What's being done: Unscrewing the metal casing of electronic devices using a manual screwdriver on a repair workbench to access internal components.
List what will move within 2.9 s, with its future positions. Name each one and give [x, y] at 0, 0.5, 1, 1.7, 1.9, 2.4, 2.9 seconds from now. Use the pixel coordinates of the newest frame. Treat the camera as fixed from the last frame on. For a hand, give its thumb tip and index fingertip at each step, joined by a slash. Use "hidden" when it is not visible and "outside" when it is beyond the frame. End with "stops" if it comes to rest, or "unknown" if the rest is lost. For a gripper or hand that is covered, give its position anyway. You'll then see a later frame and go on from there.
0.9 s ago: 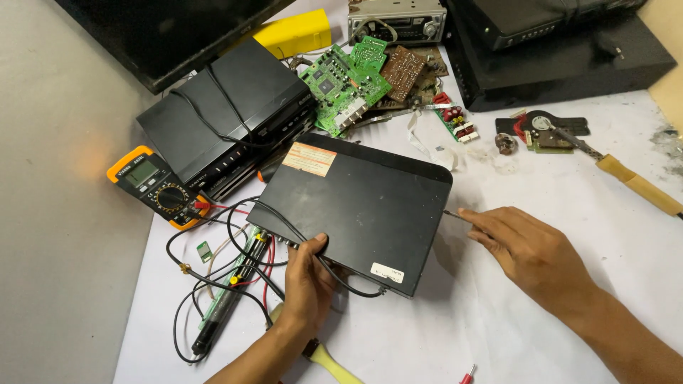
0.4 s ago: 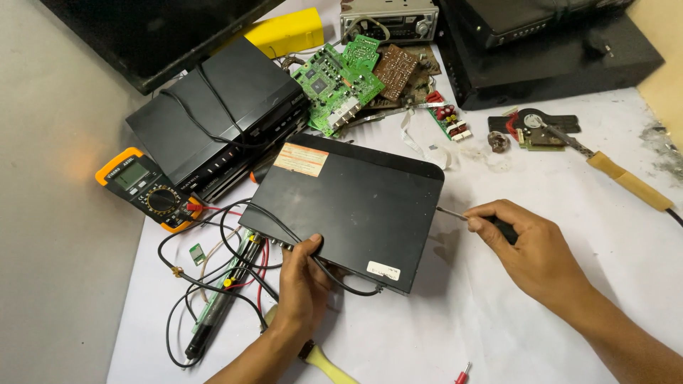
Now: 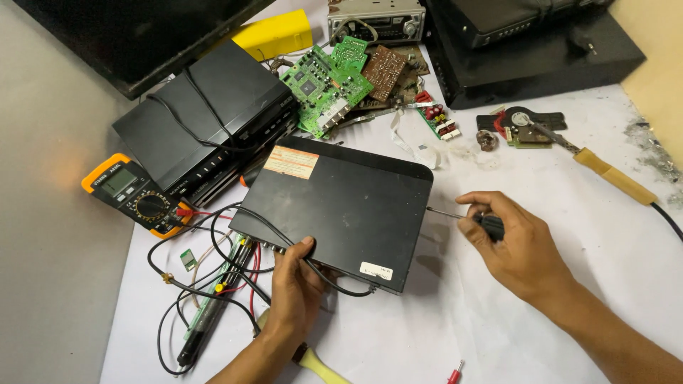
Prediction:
left hand: [309, 240]/[303, 251] [309, 241]/[305, 247] [309, 241]/[312, 242] [308, 241]/[322, 242] [308, 242]/[315, 239] [308, 242]/[316, 242] [309, 241]/[325, 238]
right hand: [462, 222]/[459, 210] [465, 220]/[462, 202] [466, 218]/[469, 204] [463, 220]/[462, 209] [462, 221]/[462, 208] [474, 214]/[459, 209] [471, 214]/[459, 202]

